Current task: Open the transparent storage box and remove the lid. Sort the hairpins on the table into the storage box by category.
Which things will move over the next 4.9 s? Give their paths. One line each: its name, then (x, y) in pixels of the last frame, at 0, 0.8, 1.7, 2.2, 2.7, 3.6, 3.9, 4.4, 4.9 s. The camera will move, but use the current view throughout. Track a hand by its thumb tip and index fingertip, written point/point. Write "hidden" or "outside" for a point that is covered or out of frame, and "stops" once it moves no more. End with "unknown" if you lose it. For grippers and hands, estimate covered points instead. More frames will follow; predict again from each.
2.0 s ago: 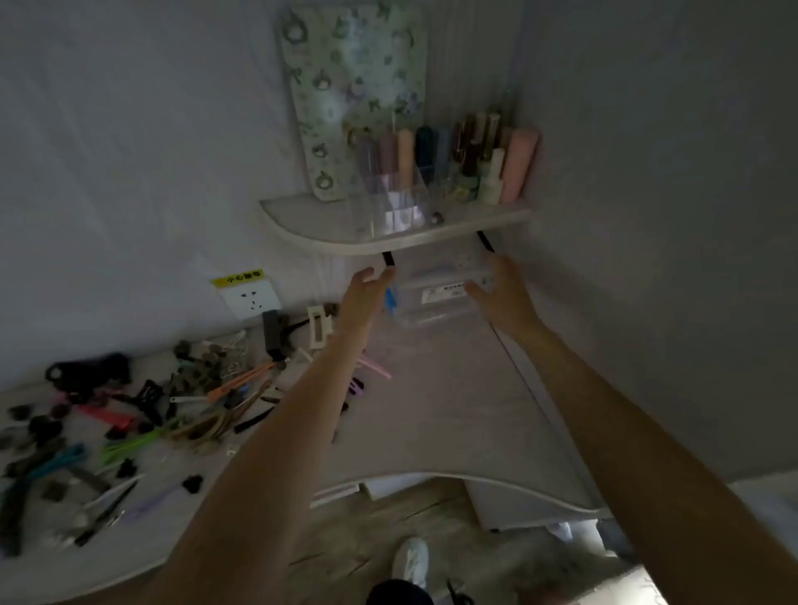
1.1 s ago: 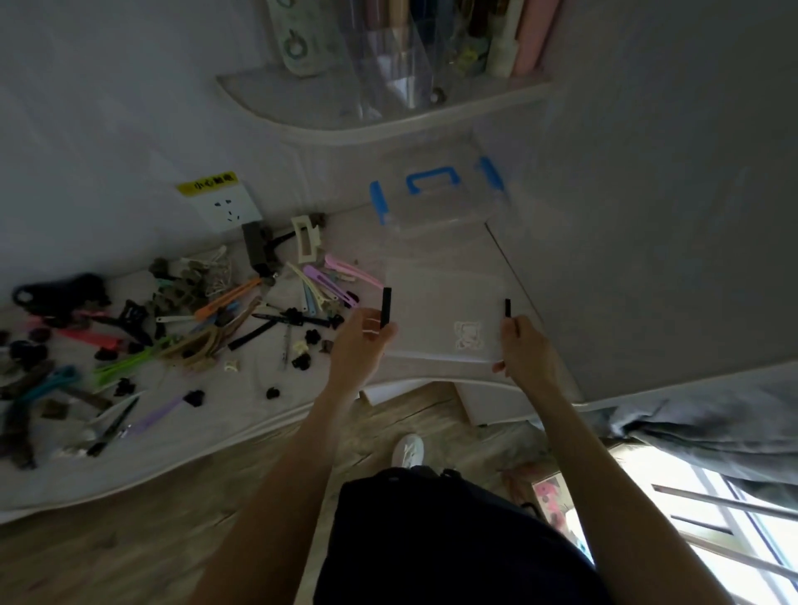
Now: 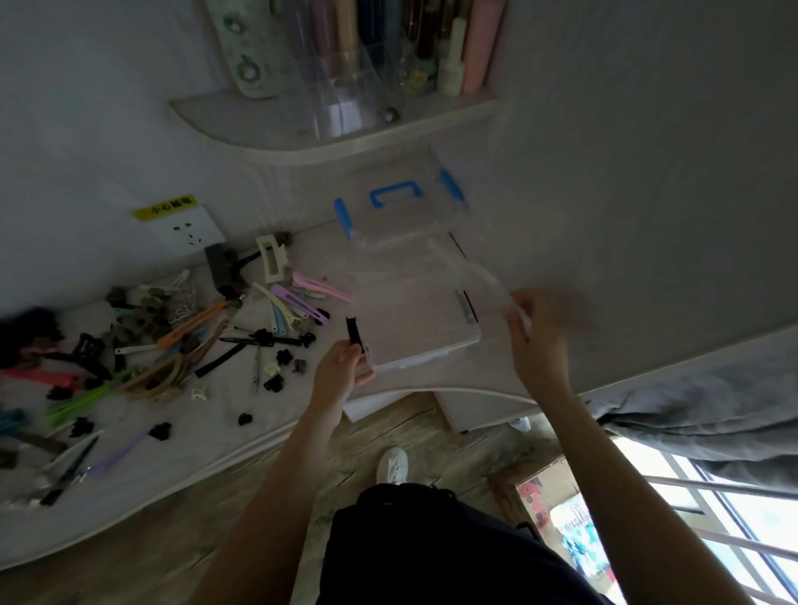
clear storage box with black latches: (414, 327) (443, 316) stops
clear storage box with blue latches: (400, 210) (400, 210) (369, 237) (381, 236) (389, 241) (396, 245) stops
clear lid with blue handle: (398, 196) (398, 196) (371, 229) (380, 221) (374, 192) hidden hidden hidden hidden
bunch of pink, purple and cream long clips: (303, 297) (303, 297) (303, 297) (303, 297) (303, 297) (303, 297) (303, 297) (225, 308) (208, 339)
left hand: (358, 348)/(365, 348) (344, 247)/(339, 242) (309, 253)/(319, 258) (328, 254)/(320, 243) (334, 255)/(324, 241) (278, 411)/(204, 399) (266, 409)/(206, 385) (180, 386)/(166, 369) (106, 330)/(64, 312)
right hand: (509, 306)/(512, 298) (441, 269)/(442, 241) (445, 236)/(449, 243) (412, 266)/(408, 256) (404, 202)/(396, 190) (326, 370)/(321, 324) (305, 375)/(311, 291) (192, 383)/(212, 324) (239, 263)/(263, 240)

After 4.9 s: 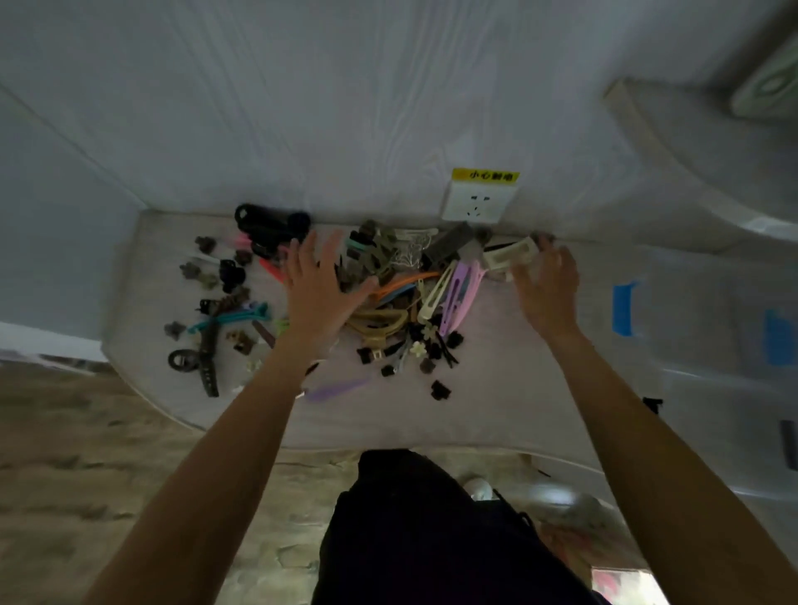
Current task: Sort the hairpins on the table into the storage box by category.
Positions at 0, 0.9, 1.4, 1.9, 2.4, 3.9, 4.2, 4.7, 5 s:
cream rectangular claw clip: (509, 256) (462, 280) (468, 273) (727, 341) (717, 324) (671, 334) (671, 334) (671, 334) hidden
olive claw clip: (364, 259) (369, 259) (394, 283) (668, 303) (675, 327) (655, 328) (655, 328) hidden hidden
dark gray rectangular claw clip: (449, 244) (449, 244) (449, 244) (449, 244) (449, 244) (348, 249) (361, 273) (665, 290) (697, 327)
tan curved claw clip: (377, 324) (377, 324) (377, 324) (377, 324) (377, 324) (361, 322) (465, 284) (748, 328) (752, 310)
left hand: (374, 276)/(336, 234) (368, 268)/(354, 249) (405, 301)/(386, 260) (675, 320)/(655, 282) (683, 331)/(672, 301) (344, 262)/(334, 240) (362, 292)/(354, 275) (695, 295)/(656, 283) (690, 312)/(669, 318)
right hand: (511, 259)/(537, 240) (435, 291)/(471, 261) (484, 278)/(494, 265) (765, 343)/(771, 355) (736, 318)/(733, 309) (369, 343)/(360, 300) (450, 294)/(461, 271) (764, 318)/(772, 312) (777, 312)/(773, 310)

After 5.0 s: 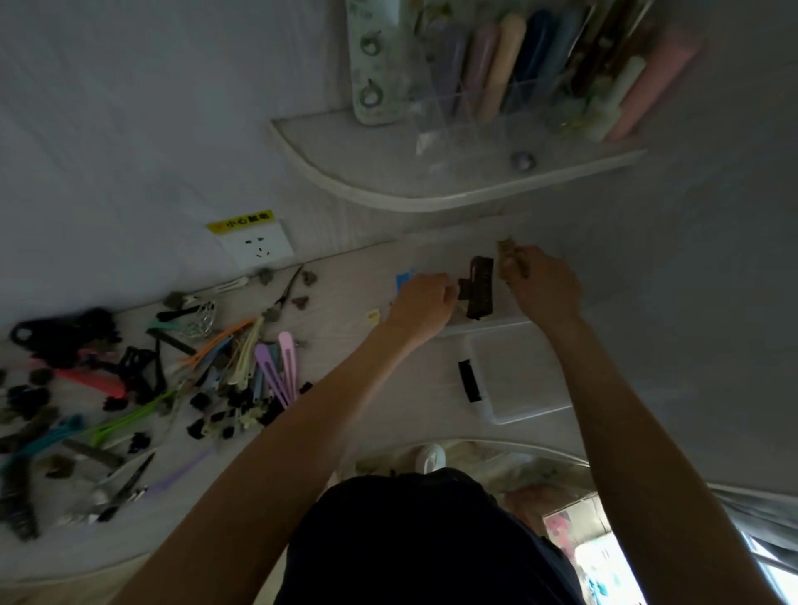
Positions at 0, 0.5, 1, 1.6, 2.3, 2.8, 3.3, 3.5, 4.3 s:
tan curved claw clip: (511, 258) (494, 292) (494, 292) (494, 292) (494, 292) hidden hidden hidden hidden
large black claw clip: (62, 336) (62, 336) (62, 336) (71, 340) (105, 361) (422, 284) (445, 293) (443, 297) (463, 285)
black openwork claw clip: (135, 372) (135, 372) (135, 372) (150, 354) (223, 327) (506, 266) (477, 285) (484, 273) (499, 275)
left hand: (453, 280)/(449, 288) (302, 318)/(306, 308) (66, 412)/(31, 399) (75, 363)/(53, 321) (88, 336)/(107, 339) (426, 262)/(405, 245) (443, 279)/(435, 274) (437, 278)/(435, 267) (431, 291)/(430, 276)
right hand: (512, 257)/(518, 254) (385, 314)/(374, 301) (180, 389)/(156, 363) (147, 374)/(156, 340) (223, 327)/(214, 324) (499, 278)/(512, 258) (475, 295)/(470, 255) (478, 291)/(481, 267) (479, 296)/(471, 294)

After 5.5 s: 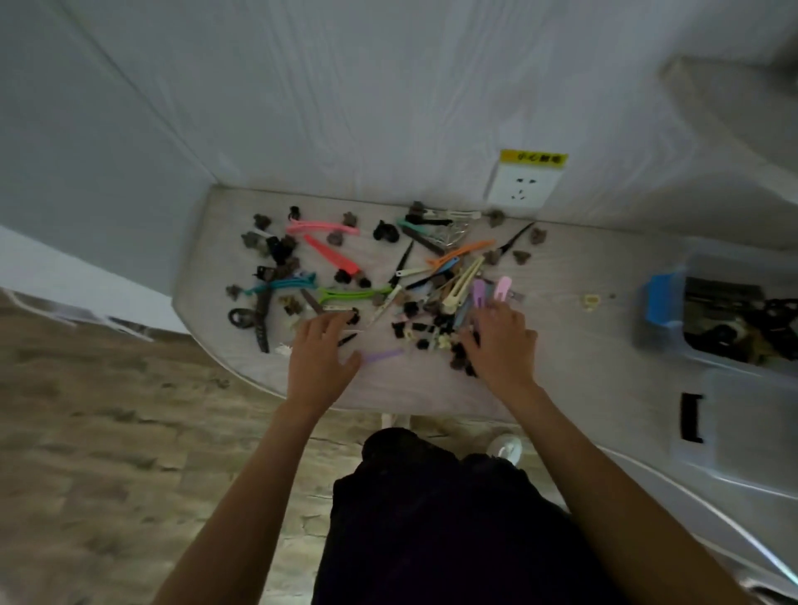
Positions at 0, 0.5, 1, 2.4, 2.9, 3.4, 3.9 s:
bunch of pink, purple and cream long clips: (491, 293) (498, 291) (502, 293) (570, 298) (737, 400) (708, 428) (675, 394)
long orange clip: (461, 253) (461, 253) (461, 253) (466, 256) (669, 366) (745, 398) (709, 412)
long green clip: (353, 296) (371, 291) (376, 288) (354, 295) stops
left hand: (355, 355)/(346, 319) (355, 289)/(361, 275) (374, 251)/(383, 239) (445, 252)/(447, 271) (649, 367)/(640, 388) (760, 416)/(760, 397) (703, 447)/(701, 409)
right hand: (465, 325)/(481, 307) (499, 298)/(515, 283) (498, 307)/(513, 300) (556, 292)/(577, 301) (744, 422)/(773, 414) outside/(788, 457) (787, 493)/(777, 485)

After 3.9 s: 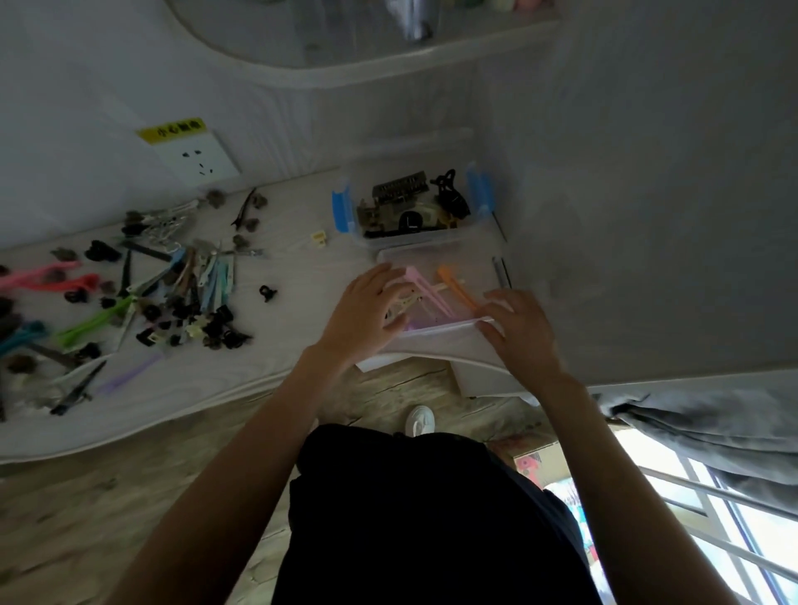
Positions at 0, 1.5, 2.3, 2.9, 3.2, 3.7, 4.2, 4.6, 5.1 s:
long green clip: (95, 322) (118, 306) (136, 317) (90, 283) (245, 253) (427, 266) (411, 275) (398, 282) (398, 282)
bunch of pale blue and teal clips: (217, 282) (217, 282) (217, 279) (205, 238) (379, 246) (393, 272) (406, 294) (415, 311) (415, 311)
left hand: (409, 314)/(410, 285) (77, 320)/(79, 321) (117, 331)/(114, 320) (79, 296)/(67, 285) (234, 268)/(232, 253) (416, 274)/(413, 254) (268, 252)/(280, 253) (151, 286)/(151, 267) (159, 282)/(163, 268)
right hand: (481, 319)/(479, 317) (243, 285)/(233, 283) (235, 297)/(226, 285) (208, 247)/(223, 252) (363, 250)/(385, 260) (454, 292)/(453, 286) (351, 274)/(348, 269) (247, 250)/(239, 245) (214, 250)/(219, 248)

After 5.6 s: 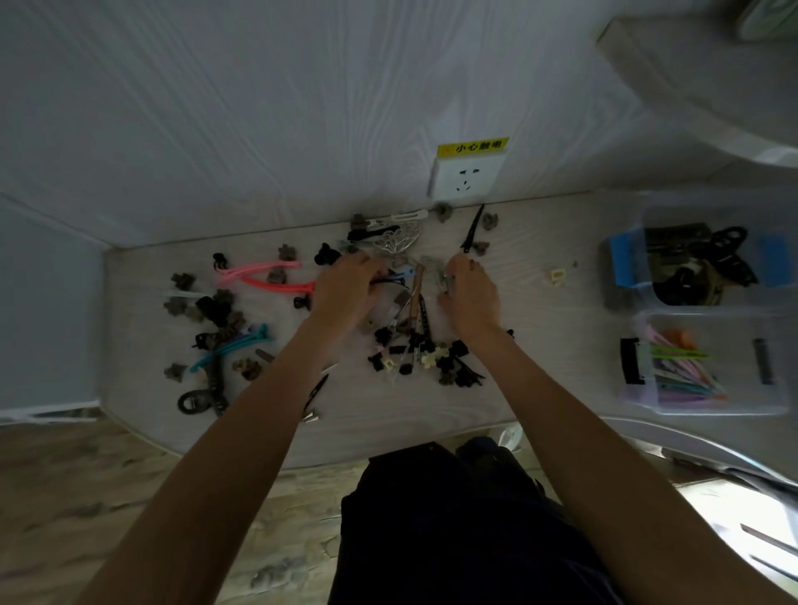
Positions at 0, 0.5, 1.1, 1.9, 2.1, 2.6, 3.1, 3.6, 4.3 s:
light blue and black long clips: (393, 276) (398, 271) (395, 273) (640, 330) (731, 343) hidden hidden hidden hidden
slim whitish clip: (445, 279) (456, 305) (458, 296) (704, 362) (678, 368) (680, 371) stops
left hand: (381, 282)/(382, 270) (380, 274)/(385, 258) (381, 279)/(388, 263) (614, 332)/(619, 321) (704, 346)/(702, 335) (697, 359)/(684, 351) (350, 399)/(338, 365) (337, 358)/(340, 358) (387, 344)/(393, 336)
right hand: (445, 291)/(450, 273) (450, 309)/(467, 301) (457, 293)/(463, 297) (707, 363)/(705, 350) (687, 373)/(679, 352) (736, 372)/(719, 364) (466, 382)/(450, 360) (456, 341)/(445, 330) (445, 301)/(445, 293)

